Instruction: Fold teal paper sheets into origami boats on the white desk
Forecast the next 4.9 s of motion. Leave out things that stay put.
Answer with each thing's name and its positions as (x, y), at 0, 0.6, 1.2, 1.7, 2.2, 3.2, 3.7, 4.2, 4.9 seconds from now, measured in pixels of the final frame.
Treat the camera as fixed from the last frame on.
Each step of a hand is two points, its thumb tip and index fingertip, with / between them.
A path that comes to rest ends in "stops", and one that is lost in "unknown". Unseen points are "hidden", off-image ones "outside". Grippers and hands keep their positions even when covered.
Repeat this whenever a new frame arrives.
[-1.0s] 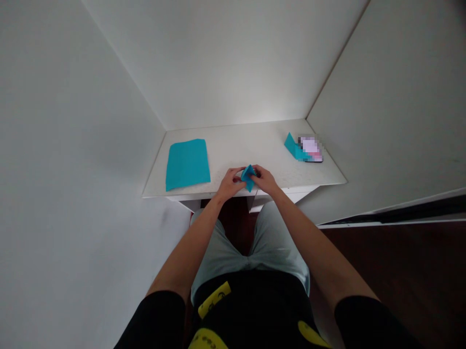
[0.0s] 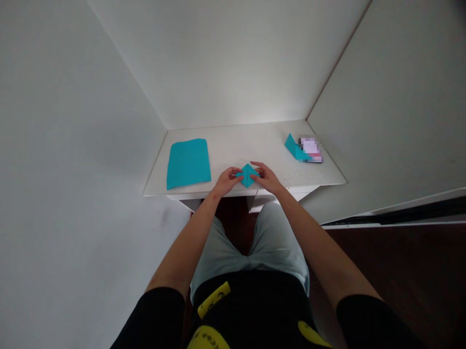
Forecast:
teal origami paper boat: (248, 175) (248, 182) (247, 171) (245, 171) (248, 175) (244, 177) (245, 174) (245, 175) (287, 154)
left hand: (244, 176)/(242, 172) (247, 174)/(245, 176) (233, 164)/(231, 167) (242, 174)/(232, 163) (242, 178)/(243, 174) (233, 184)/(234, 177) (235, 179)/(234, 173) (236, 179)/(235, 178) (233, 174)/(231, 167)
right hand: (249, 176)/(248, 165) (247, 174)/(250, 178) (261, 163)/(262, 165) (263, 162)/(263, 163) (260, 166)/(263, 162) (261, 181)/(259, 168) (261, 177)/(265, 163) (259, 179)/(257, 171) (292, 160)/(290, 161)

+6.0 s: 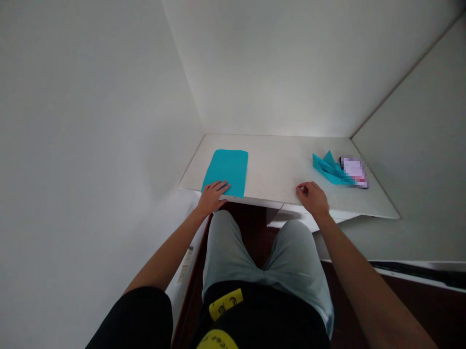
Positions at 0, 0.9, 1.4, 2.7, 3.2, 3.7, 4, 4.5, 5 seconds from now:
teal paper sheet: (226, 173) (294, 165) (281, 178) (275, 186) (272, 185) (274, 187) (273, 189) (267, 178) (271, 183)
left hand: (226, 199)/(231, 186) (265, 157)/(246, 121) (259, 178)/(257, 176) (259, 183)/(260, 177) (267, 194)/(264, 177) (263, 189)/(260, 174) (279, 205)/(276, 186) (255, 168)/(256, 166) (259, 179)/(251, 170)
right hand: (298, 188)/(297, 189) (303, 173)/(302, 166) (292, 178)/(292, 173) (285, 189)/(284, 187) (263, 187)/(263, 176) (284, 188)/(287, 175) (288, 185)/(285, 177) (299, 181)/(295, 172) (283, 192)/(283, 178)

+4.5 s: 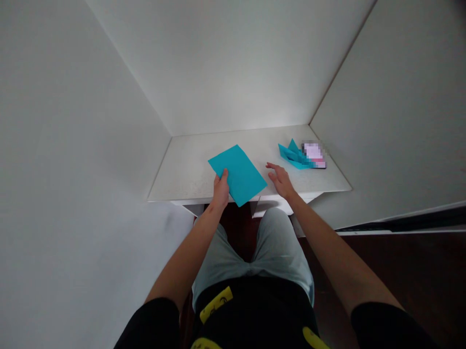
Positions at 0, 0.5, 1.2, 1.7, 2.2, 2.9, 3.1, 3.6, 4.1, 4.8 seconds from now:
teal paper sheet: (238, 175) (242, 180) (246, 184) (250, 182) (251, 184) stops
left hand: (225, 167)/(228, 164) (232, 177)/(223, 169) (233, 182)/(231, 171) (243, 183)/(245, 181) (244, 187)/(247, 174) (245, 188)/(249, 176) (247, 191)/(249, 176) (248, 200)/(249, 182) (240, 187)/(243, 182) (235, 201)/(238, 186)
right hand: (269, 172)/(265, 164) (257, 185)/(256, 172) (256, 186)/(254, 179) (256, 184)/(262, 164) (258, 185)/(256, 172) (246, 186)/(243, 174) (242, 186)/(242, 171) (258, 200)/(256, 185) (261, 184)/(258, 180) (264, 199)/(261, 183)

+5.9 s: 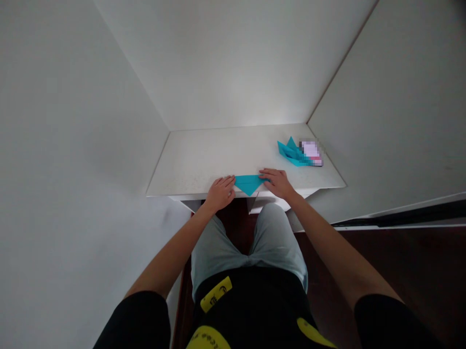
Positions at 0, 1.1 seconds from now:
left hand: (233, 190)/(238, 180) (243, 184)/(238, 175)
right hand: (262, 181)/(256, 177) (263, 187)/(265, 170)

